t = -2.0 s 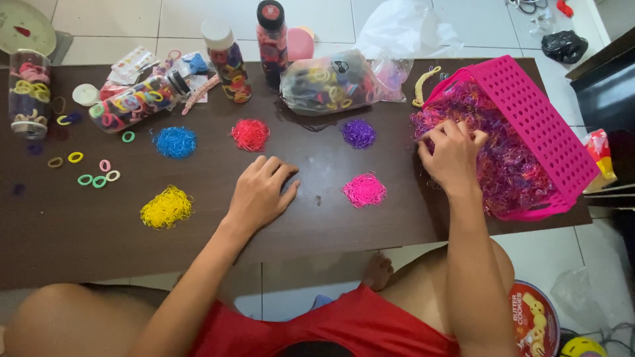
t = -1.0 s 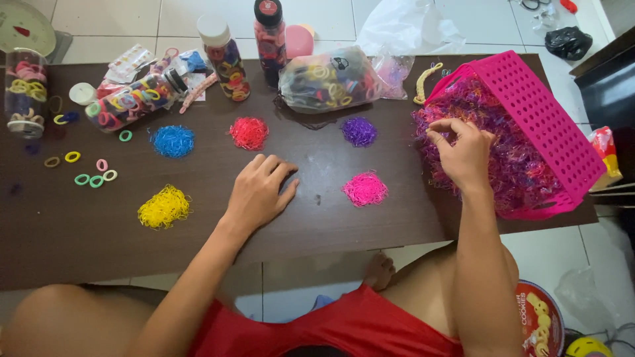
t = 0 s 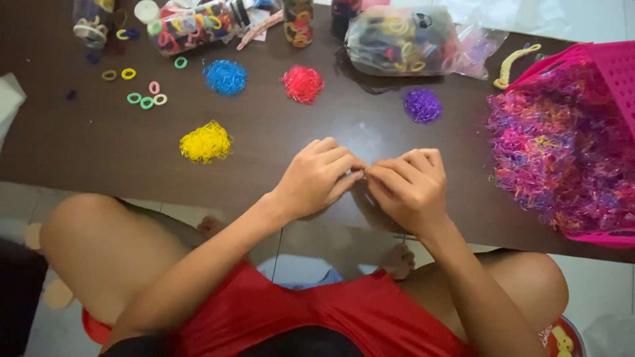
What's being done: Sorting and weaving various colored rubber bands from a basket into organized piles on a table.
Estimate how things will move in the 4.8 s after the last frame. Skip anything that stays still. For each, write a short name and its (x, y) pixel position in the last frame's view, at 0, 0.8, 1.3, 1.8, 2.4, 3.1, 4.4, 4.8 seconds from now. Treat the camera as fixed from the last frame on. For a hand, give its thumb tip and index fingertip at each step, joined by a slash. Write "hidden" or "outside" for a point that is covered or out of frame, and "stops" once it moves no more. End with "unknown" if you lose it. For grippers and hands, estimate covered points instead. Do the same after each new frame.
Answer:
yellow rubber band: (364, 171) (221, 122) hidden hidden hidden hidden hidden hidden
left hand: (364, 173)/(359, 168) (215, 123)/(219, 120) (236, 125)/(223, 117) (278, 140)/(270, 126) (297, 146)/(295, 135) (297, 143)/(296, 132) (297, 104)/(299, 109) (209, 70)/(210, 66)
right hand: (369, 165)/(369, 173) (410, 149)/(409, 145) (538, 128)/(532, 118) (496, 127)/(495, 117) (481, 121)/(484, 118) (492, 122)/(495, 116) (370, 183)/(360, 166) (370, 180)/(363, 167)

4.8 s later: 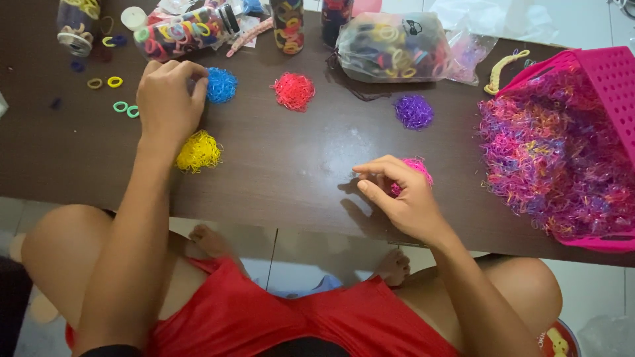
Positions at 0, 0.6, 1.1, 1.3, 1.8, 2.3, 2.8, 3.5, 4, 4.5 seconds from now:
red rubber band: hidden hidden hidden hidden hidden hidden hidden (404, 149) (366, 168) (283, 90)
left hand: (199, 79)/(201, 74) (207, 81)/(208, 72) (311, 152)/(313, 146) (313, 154)/(315, 148) (312, 154)/(313, 150) (311, 153)/(314, 149) (311, 153)/(313, 149) (337, 157)/(340, 144) (363, 170)/(367, 167) (280, 95)/(283, 91)
right hand: (362, 187)/(355, 174) (403, 165)/(399, 150) (501, 136)/(498, 126) (484, 132)/(485, 120) (474, 120)/(475, 117) (502, 128)/(496, 120) (477, 120)/(482, 118) (412, 148)/(415, 136) (376, 166)/(373, 161) (374, 167)/(374, 158)

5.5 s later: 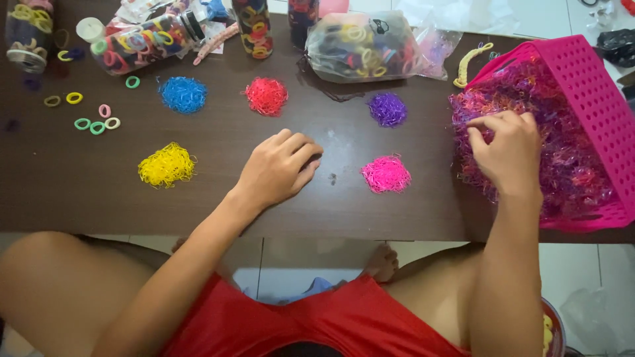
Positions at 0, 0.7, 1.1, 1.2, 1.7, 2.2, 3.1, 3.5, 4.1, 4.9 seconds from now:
pink rubber band: hidden hidden hidden hidden hidden hidden (435, 142) (421, 145) (405, 157) hidden
right hand: (477, 130)/(473, 125) (447, 125)/(457, 122) (411, 105)/(414, 103) (403, 102)/(407, 99) (485, 106)/(481, 100) (454, 117)/(465, 111) (440, 147)/(442, 139) (430, 150)/(429, 144) (413, 159)/(414, 149) (473, 120)/(472, 115)

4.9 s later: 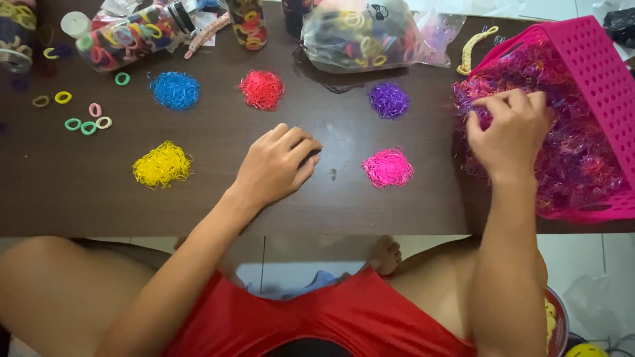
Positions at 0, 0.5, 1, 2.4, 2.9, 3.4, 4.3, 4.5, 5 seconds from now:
yellow rubber band: hidden hidden hidden (194, 119) (171, 136) hidden hidden hidden hidden
blue rubber band: hidden hidden hidden hidden hidden hidden (464, 88) (455, 100) (372, 150)
left hand: (314, 154)/(317, 147) (315, 155)/(318, 148) (315, 155)/(316, 149) (188, 126)/(187, 127) (161, 137)/(163, 132) (177, 127)/(166, 134) (182, 118)/(172, 118) (209, 118)/(205, 116) (329, 163)/(330, 148)
right hand: (476, 113)/(475, 108) (475, 111)/(479, 103) (481, 111)/(481, 108) (354, 161)/(353, 152) (395, 140)/(393, 134) (512, 107)/(506, 99) (470, 93)/(467, 88) (467, 102)/(465, 93) (372, 149)/(381, 134)

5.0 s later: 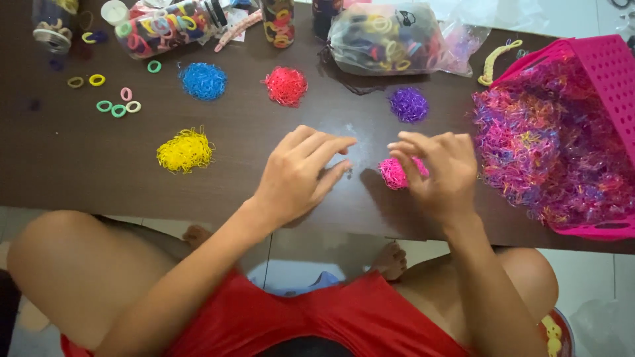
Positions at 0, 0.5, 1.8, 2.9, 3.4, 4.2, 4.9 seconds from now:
blue rubber band: (390, 149) (361, 166) hidden hidden hidden hidden hidden
red rubber band: hidden hidden hidden hidden (437, 142) (402, 144) (282, 82)
left hand: (348, 158)/(350, 143) (357, 163)/(355, 163) (178, 88)/(185, 61) (335, 161)/(333, 154) (335, 162)/(333, 154) (345, 161)/(344, 148) (278, 86)/(281, 79)
right hand: (389, 148)/(400, 133) (365, 165)/(369, 156) (392, 157)/(386, 148) (473, 136)/(484, 129) (468, 132)/(467, 126) (406, 144)/(409, 142) (454, 126)/(457, 111)

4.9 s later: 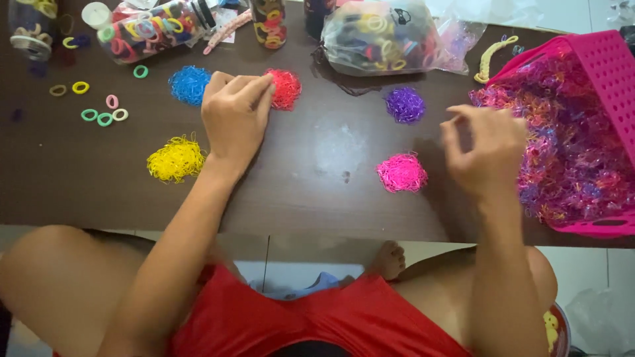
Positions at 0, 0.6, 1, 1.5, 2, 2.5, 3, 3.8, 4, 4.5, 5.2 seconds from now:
purple rubber band: hidden hidden hidden (433, 121) (427, 119) (417, 119) hidden hidden hidden hidden hidden
left hand: (270, 87)/(272, 79) (325, 144)/(331, 128) (321, 144)/(326, 131) stops
right hand: (450, 123)/(452, 109) (482, 125)/(481, 117) (476, 124)/(484, 121) (466, 121)/(465, 113) (443, 123)/(434, 121) (443, 127)/(430, 122) (466, 119)/(460, 112) (457, 116)/(450, 113) (463, 120)/(455, 114) (443, 126)/(446, 121) (447, 128)/(447, 123)

